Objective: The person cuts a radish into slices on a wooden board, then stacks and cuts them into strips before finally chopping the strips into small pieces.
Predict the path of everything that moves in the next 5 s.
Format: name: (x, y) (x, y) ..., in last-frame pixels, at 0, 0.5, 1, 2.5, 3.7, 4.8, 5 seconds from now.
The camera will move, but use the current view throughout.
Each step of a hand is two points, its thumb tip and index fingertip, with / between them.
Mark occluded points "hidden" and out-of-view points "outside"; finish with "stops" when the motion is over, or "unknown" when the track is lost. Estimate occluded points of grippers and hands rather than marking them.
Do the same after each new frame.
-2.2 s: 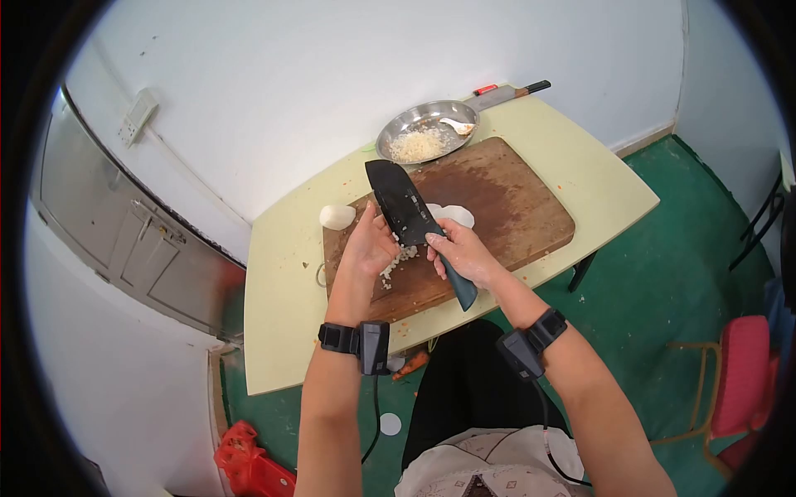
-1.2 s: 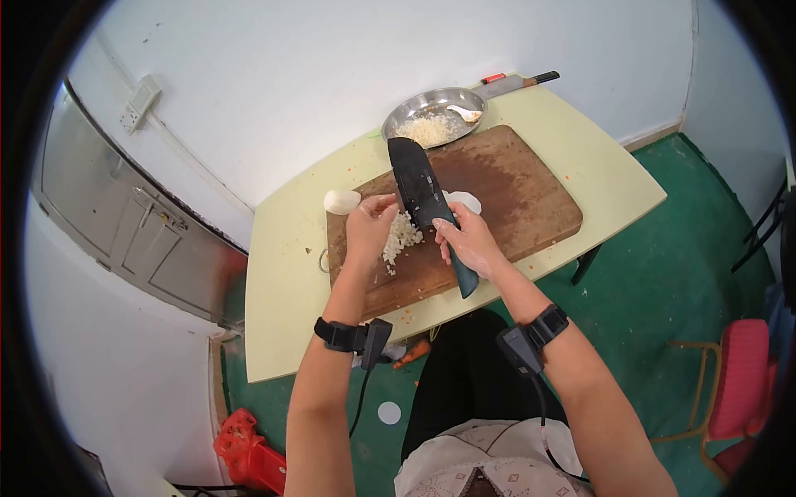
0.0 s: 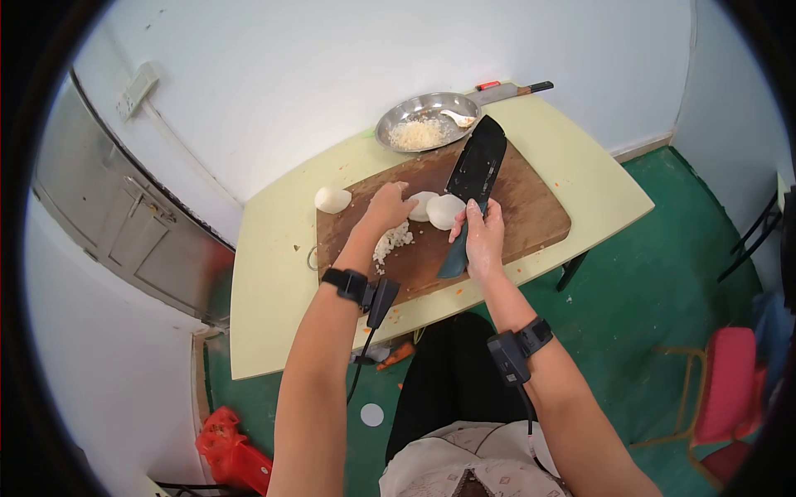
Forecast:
black kitchen knife: (473, 178) (466, 175) (459, 178) (399, 211) (393, 224) (388, 220) (382, 226)
round white radish slice: (422, 205) (424, 203) (350, 206) (307, 265) (378, 247) stops
left hand: (416, 205)/(407, 190) (424, 211)/(417, 202) (349, 203)/(349, 194) (310, 263)/(305, 255) (377, 249)/(359, 228) (390, 259)/(387, 241) (389, 259)/(387, 242)
right hand: (471, 201)/(471, 200) (465, 201)/(466, 201) (461, 202)/(461, 202) (414, 227)/(423, 219) (428, 240)/(429, 235) (421, 241)/(424, 238) (419, 247)/(421, 242)

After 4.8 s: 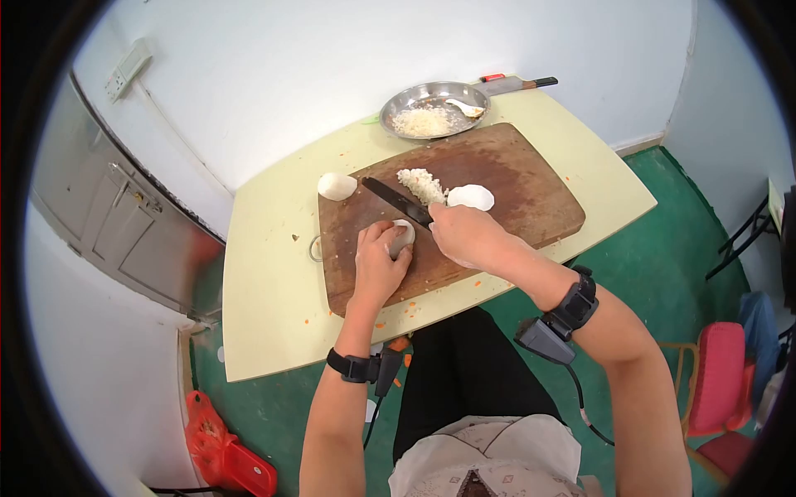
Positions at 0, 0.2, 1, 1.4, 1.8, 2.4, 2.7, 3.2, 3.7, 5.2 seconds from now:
black kitchen knife: (408, 207) (402, 214) (404, 209) (398, 213) (397, 216) (394, 215) (393, 218) (385, 218) (397, 216) (380, 221)
right hand: (444, 230)/(445, 227) (441, 237)/(443, 232) (442, 224)/(444, 222) (435, 229)/(439, 226) (435, 229)/(438, 224) (428, 225)/(437, 225) (429, 238)/(435, 235) (429, 231)/(426, 225) (439, 232)/(437, 233) (418, 241)/(420, 232)

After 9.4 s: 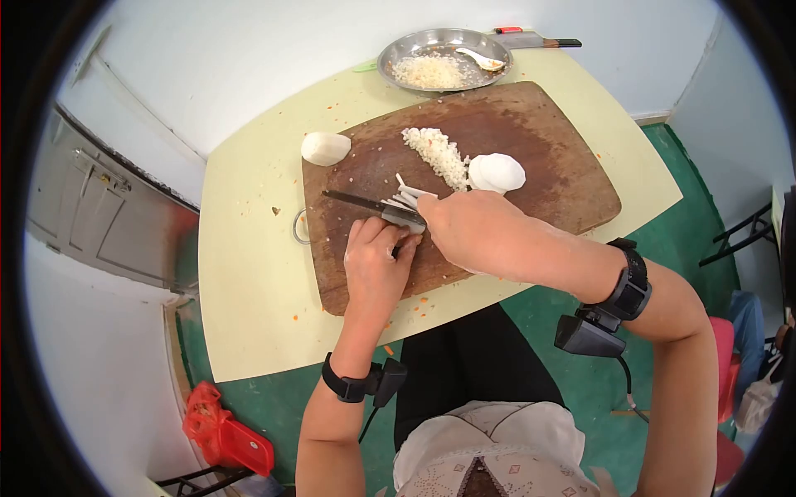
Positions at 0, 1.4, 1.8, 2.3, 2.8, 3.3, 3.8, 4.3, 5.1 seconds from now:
black kitchen knife: (384, 209) (387, 212) (383, 202) (381, 214) (383, 219) (369, 221) (382, 220) (378, 204) (377, 195)
round white radish slice: (404, 222) (405, 223) (405, 227) (400, 219) (405, 221) (396, 215) (403, 211) (403, 235) (405, 240)
right hand: (441, 225)/(446, 217) (451, 239)/(450, 229) (435, 224)/(439, 214) (435, 234)/(439, 227) (437, 234)/(444, 223) (434, 238)/(436, 232) (438, 239)/(447, 229) (423, 222)/(431, 212) (415, 213)/(424, 204)

